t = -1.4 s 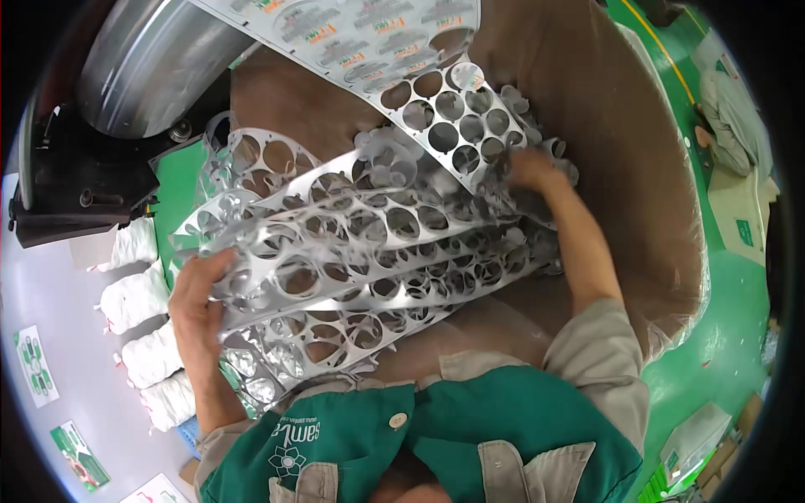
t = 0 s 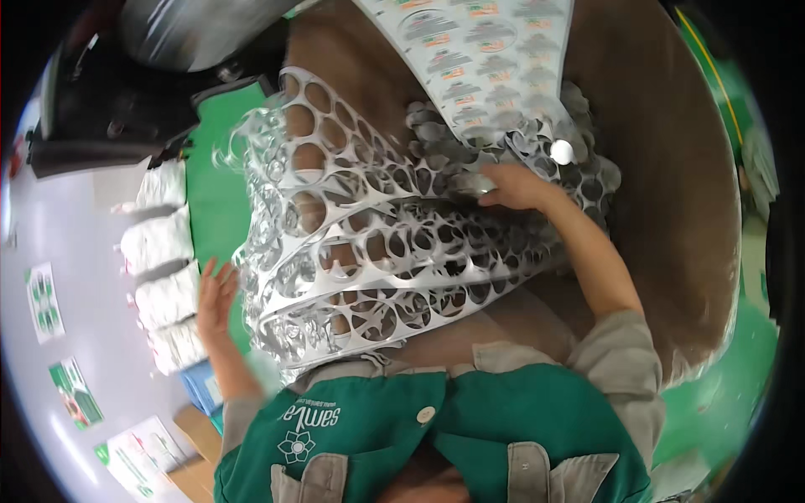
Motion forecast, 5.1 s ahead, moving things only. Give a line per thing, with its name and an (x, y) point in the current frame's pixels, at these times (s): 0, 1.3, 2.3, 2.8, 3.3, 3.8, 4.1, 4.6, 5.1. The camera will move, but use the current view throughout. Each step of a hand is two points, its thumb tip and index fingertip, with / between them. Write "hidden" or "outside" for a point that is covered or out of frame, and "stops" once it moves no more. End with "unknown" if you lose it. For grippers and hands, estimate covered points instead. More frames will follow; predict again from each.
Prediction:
stainless steel bowl: (468, 191) (586, 70) (618, 117) (626, 73) (560, 188) (508, 181) (565, 211) (546, 189) (545, 155)
punched silver foil strip: (371, 245) (453, 226) (510, 181) (476, 177) (439, 213) (411, 181) (439, 152) (445, 130) (451, 153)
left hand: (212, 280)/(215, 260) (416, 254)/(456, 254) (604, 226)/(585, 213) (440, 153)/(454, 134) (386, 189)/(391, 179) (360, 146)/(370, 135) (364, 141)/(373, 126) (359, 131)/(364, 116) (375, 132)/(381, 124)
right hand: (482, 202)/(482, 177) (627, 65)/(625, 53) (620, 103)/(635, 91) (702, 92)/(683, 63) (550, 156)/(559, 139) (526, 162)/(528, 147) (567, 195)/(570, 174) (540, 179)/(545, 159) (541, 135)/(557, 123)

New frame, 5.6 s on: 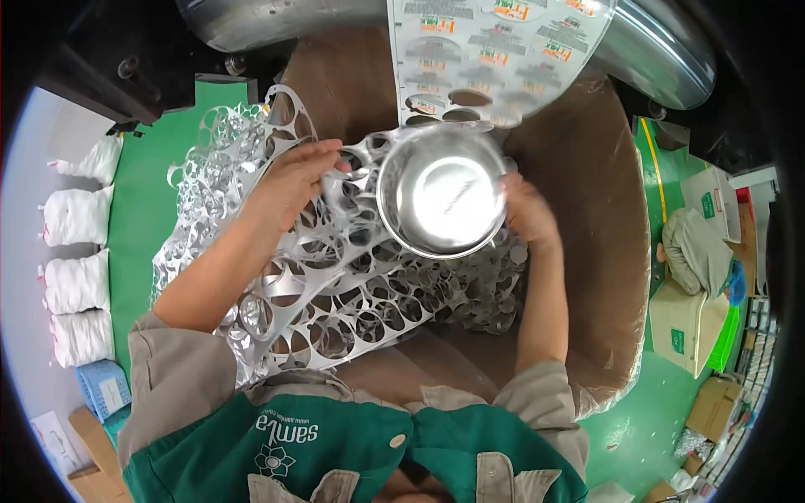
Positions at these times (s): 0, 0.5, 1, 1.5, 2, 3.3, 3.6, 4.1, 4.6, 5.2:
stainless steel bowl: (443, 191) (486, 161) (510, 197) (485, 254) (429, 239) (471, 218) (475, 201) (452, 217) (433, 239) (372, 226)
punched silver foil strip: (358, 214) (358, 219) (388, 208) (346, 257) (300, 245) (298, 281) (337, 357) (311, 318) (230, 266) (202, 259)
left hand: (336, 157)/(341, 152) (333, 167)/(339, 157) (326, 198)/(346, 194) (215, 265)/(235, 268) (207, 217)/(213, 216) (145, 266)/(147, 229) (238, 379)/(253, 363) (112, 329)/(122, 332) (25, 277)/(22, 246) (55, 263)/(64, 248)
right hand: (515, 199)/(509, 186) (564, 177)/(541, 155) (544, 198)/(535, 181) (467, 247)/(476, 230) (436, 222)/(443, 201) (480, 201)/(501, 191) (483, 196)/(485, 171) (459, 226)/(470, 208) (448, 211)/(465, 196) (429, 205)/(425, 185)

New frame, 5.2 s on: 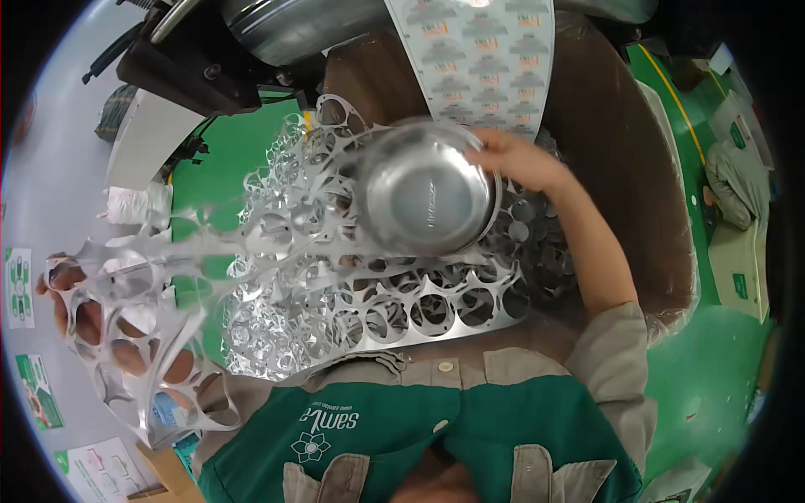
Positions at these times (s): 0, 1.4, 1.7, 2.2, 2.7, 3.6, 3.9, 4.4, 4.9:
stainless steel bowl: (425, 189) (504, 227) (472, 174) (458, 230) (434, 215) (480, 227) (457, 218) (494, 228) (487, 217)
punched silver foil strip: (277, 245) (393, 185) (372, 183) (397, 160) (395, 161) (390, 168) (391, 166) (401, 181) (406, 154)
left hand: (133, 255)/(141, 245) (337, 132)/(349, 123) (334, 123)/(346, 114) (353, 124)/(360, 109) (356, 123)/(361, 108) (332, 128)/(335, 110) stops
right hand: (468, 158)/(463, 149) (510, 233)/(510, 212) (514, 143)/(503, 135) (402, 209)/(420, 170) (410, 192)/(419, 167) (434, 219)/(452, 192) (424, 189)/(441, 165) (456, 202)/(468, 188) (483, 162)/(473, 150)

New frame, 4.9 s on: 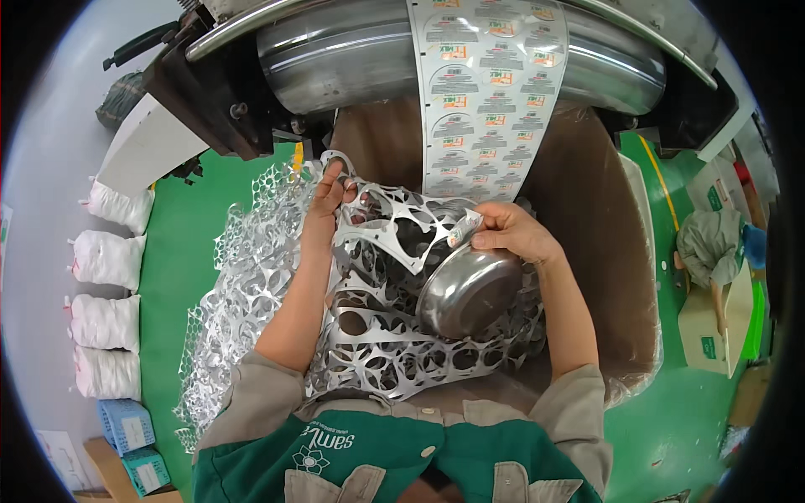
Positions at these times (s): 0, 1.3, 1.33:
stainless steel bowl: (470, 292) (437, 299) (437, 292)
left hand: (336, 184)/(341, 166) (358, 181)/(365, 165) (360, 182)/(367, 166)
right hand: (473, 241)/(465, 227) (395, 255)/(403, 223) (390, 248)/(399, 218)

